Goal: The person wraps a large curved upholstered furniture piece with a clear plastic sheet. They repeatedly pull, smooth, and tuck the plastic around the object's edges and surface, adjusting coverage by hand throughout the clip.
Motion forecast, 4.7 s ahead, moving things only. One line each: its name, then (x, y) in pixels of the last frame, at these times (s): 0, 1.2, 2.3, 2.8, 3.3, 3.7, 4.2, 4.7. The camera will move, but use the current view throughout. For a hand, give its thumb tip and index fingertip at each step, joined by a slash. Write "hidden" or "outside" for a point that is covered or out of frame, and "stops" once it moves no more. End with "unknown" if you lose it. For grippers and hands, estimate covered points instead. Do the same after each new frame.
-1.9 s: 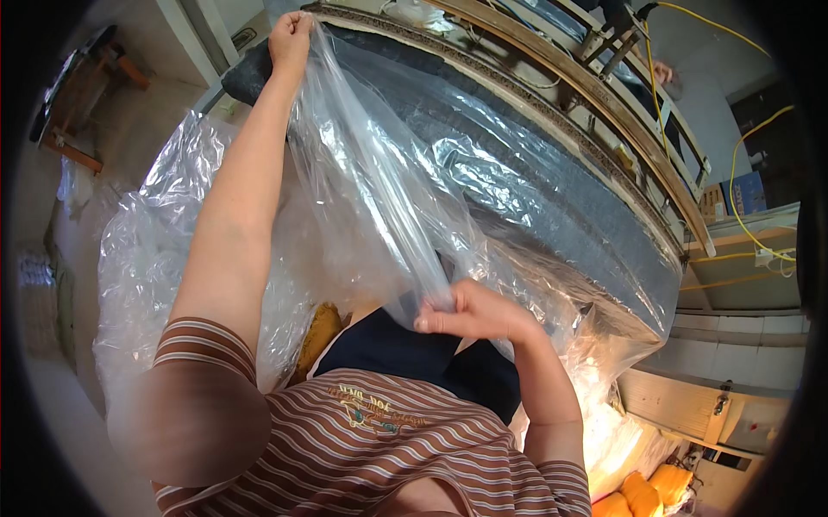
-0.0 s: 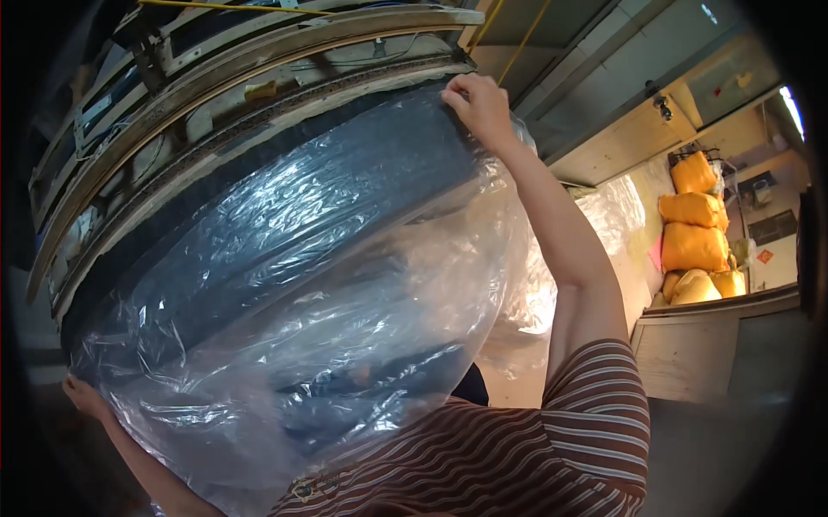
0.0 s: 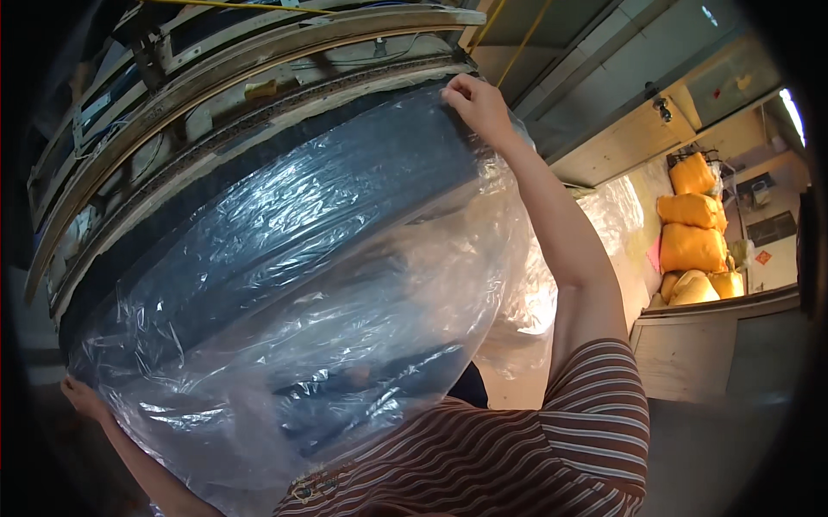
clear plastic sheet: (310, 291) (246, 308) (237, 278) (266, 264) (324, 303) (407, 298) (414, 298) (385, 238)
left hand: (67, 376)/(63, 376) (59, 392)/(57, 379) (47, 316)/(53, 314) (48, 320)/(51, 320) (102, 236)/(92, 212) (311, 205)/(313, 210) (59, 407)/(59, 403) (72, 356)/(77, 358)
right hand: (446, 99)/(452, 93) (464, 36)/(460, 36) (462, 52)/(476, 55) (447, 66)/(461, 69) (444, 145)/(457, 154) (501, 209)/(515, 202) (574, 271)/(575, 269) (573, 86)/(570, 75)

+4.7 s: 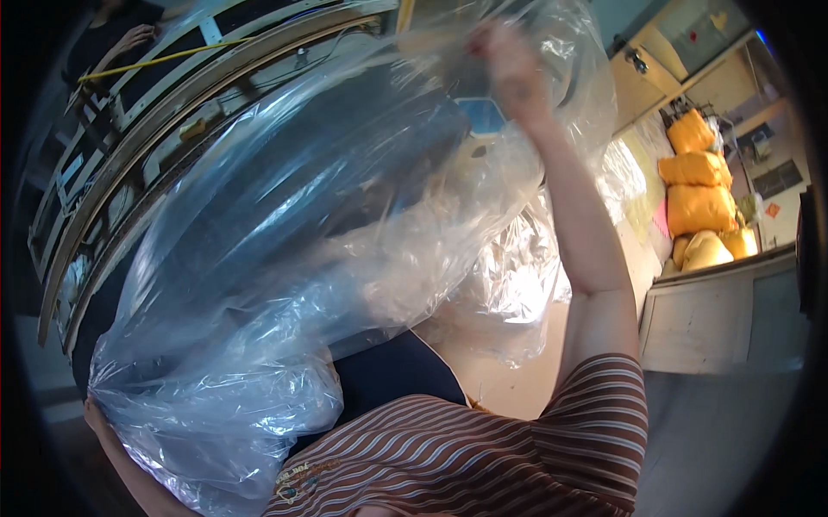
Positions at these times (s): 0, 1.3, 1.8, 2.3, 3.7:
clear plastic sheet: (330, 246) (209, 386) (251, 387) (291, 374) (263, 323)
left hand: (87, 388)/(93, 390) (74, 350)/(76, 353) (73, 353)/(72, 351) (84, 341)/(85, 339) (91, 465)/(88, 459)
right hand: (494, 46)/(492, 36) (254, 380)/(247, 367) (641, 348)/(617, 388) (676, 172)/(672, 156) (327, 121)/(336, 116)

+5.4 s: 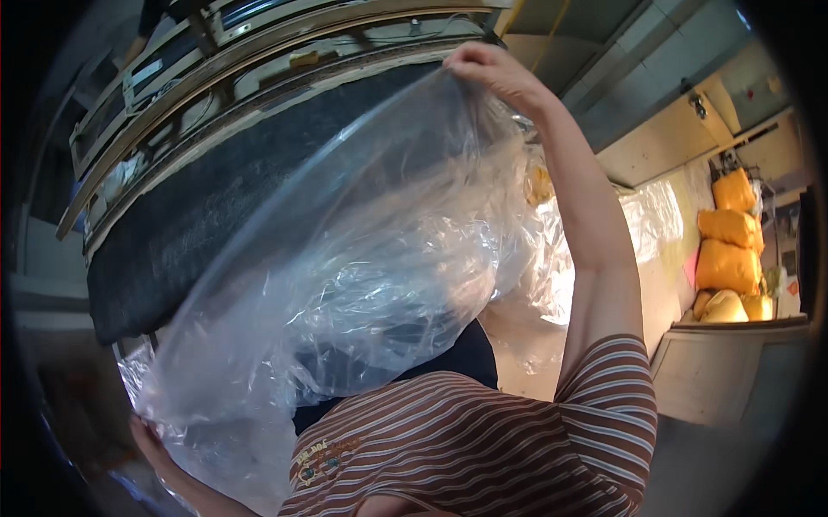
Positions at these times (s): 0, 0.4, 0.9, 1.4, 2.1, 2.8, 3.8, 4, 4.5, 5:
clear plastic sheet: (343, 271) (297, 243) (296, 220) (302, 215) (326, 236) (447, 248) (289, 255) (269, 260) (266, 295) (286, 292)
left hand: (135, 419)/(139, 412) (88, 283)/(89, 282) (91, 238)/(91, 240) (79, 258)/(84, 256) (109, 192)/(105, 176) (168, 211)/(172, 212) (118, 247)/(121, 258) (118, 241)/(121, 244) (116, 236)/(118, 237) (115, 238)/(116, 236)
right hand: (450, 74)/(449, 71) (471, 47)/(474, 45) (466, 40)/(475, 40) (477, 32)/(487, 39) (453, 110)/(468, 118) (620, 296)/(620, 294) (527, 70)/(531, 71) (458, 39)/(461, 28) (161, 262)/(162, 248) (715, 295)/(704, 261)

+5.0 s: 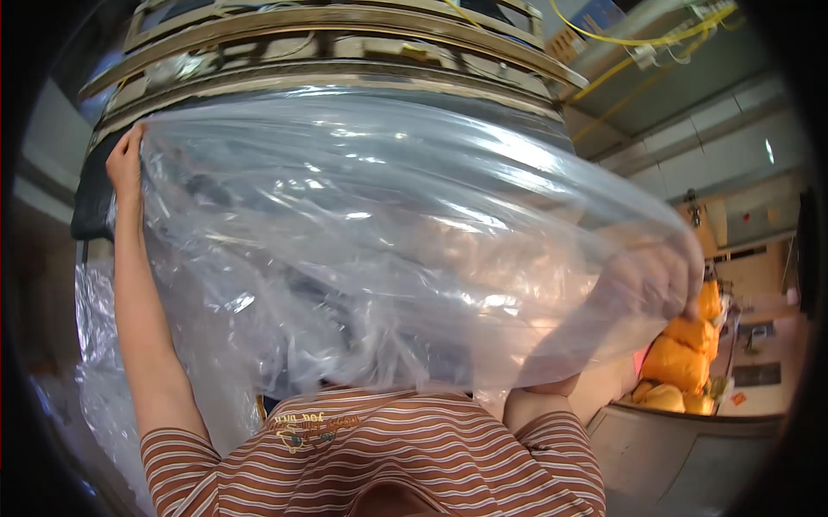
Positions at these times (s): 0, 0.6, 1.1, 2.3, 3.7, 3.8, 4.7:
clear plastic sheet: (375, 246) (384, 224) (363, 229) (346, 200) (336, 191) (327, 200) (473, 225)
left hand: (138, 127)/(137, 127) (112, 176)/(112, 173) (70, 211)/(75, 203) (91, 155)/(93, 152) (40, 173)/(44, 166) (25, 208)/(28, 201) (495, 146)/(511, 135)
right hand: (698, 314)/(693, 295) (568, 170)/(576, 165) (509, 151)/(518, 134) (530, 93)/(530, 97) (522, 116)/(513, 122) (497, 121)/(490, 126) (493, 183)/(494, 147)

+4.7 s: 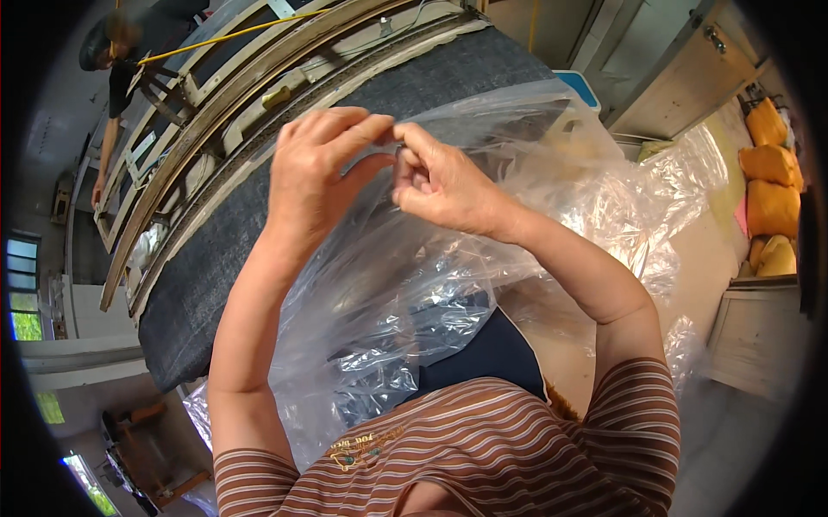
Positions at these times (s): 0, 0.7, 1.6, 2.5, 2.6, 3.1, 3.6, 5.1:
clear plastic sheet: (401, 258) (398, 278) (352, 347) (428, 235) (426, 231) (420, 233) (409, 224) (243, 390)
left hand: (372, 152)/(378, 127) (226, 192)/(225, 179) (218, 292)/(225, 276) (145, 357)/(145, 360) (149, 351)/(150, 353) (145, 369)/(143, 371) (144, 364)/(139, 365) (137, 335)/(139, 334)
right hand: (403, 191)/(383, 147) (403, 225)/(405, 200) (354, 270)/(354, 266) outside outside (517, 55)/(525, 36) (504, 16)/(513, 9) (317, 443)/(308, 414)

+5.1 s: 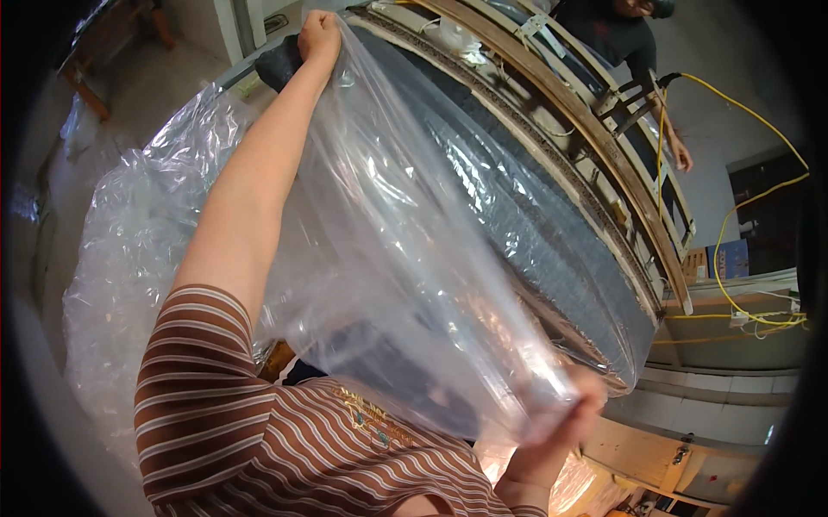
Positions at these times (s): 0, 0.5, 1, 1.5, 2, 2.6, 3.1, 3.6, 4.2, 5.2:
clear plastic sheet: (401, 252) (453, 235) (465, 228) (560, 315) (497, 316) (499, 312) (514, 310) (483, 305) (527, 300) (468, 243)
left hand: (329, 15)/(325, 18) (336, 22)/(337, 29) (316, 18)/(316, 23) (402, 47)/(396, 51) (293, 32)/(287, 28) (303, 33)/(297, 30) (299, 33)/(292, 28) (185, 36)/(188, 31) (208, 33)/(219, 30) (394, 17)/(382, 17)
right hand: (552, 424)/(547, 398) (655, 384)/(672, 369) (585, 389)/(588, 377) (711, 462)/(725, 460) (631, 391)/(627, 378) (635, 352)/(639, 350) (653, 354)/(649, 356) (622, 300)/(623, 306) (690, 307)/(689, 301) (658, 309)/(659, 318)

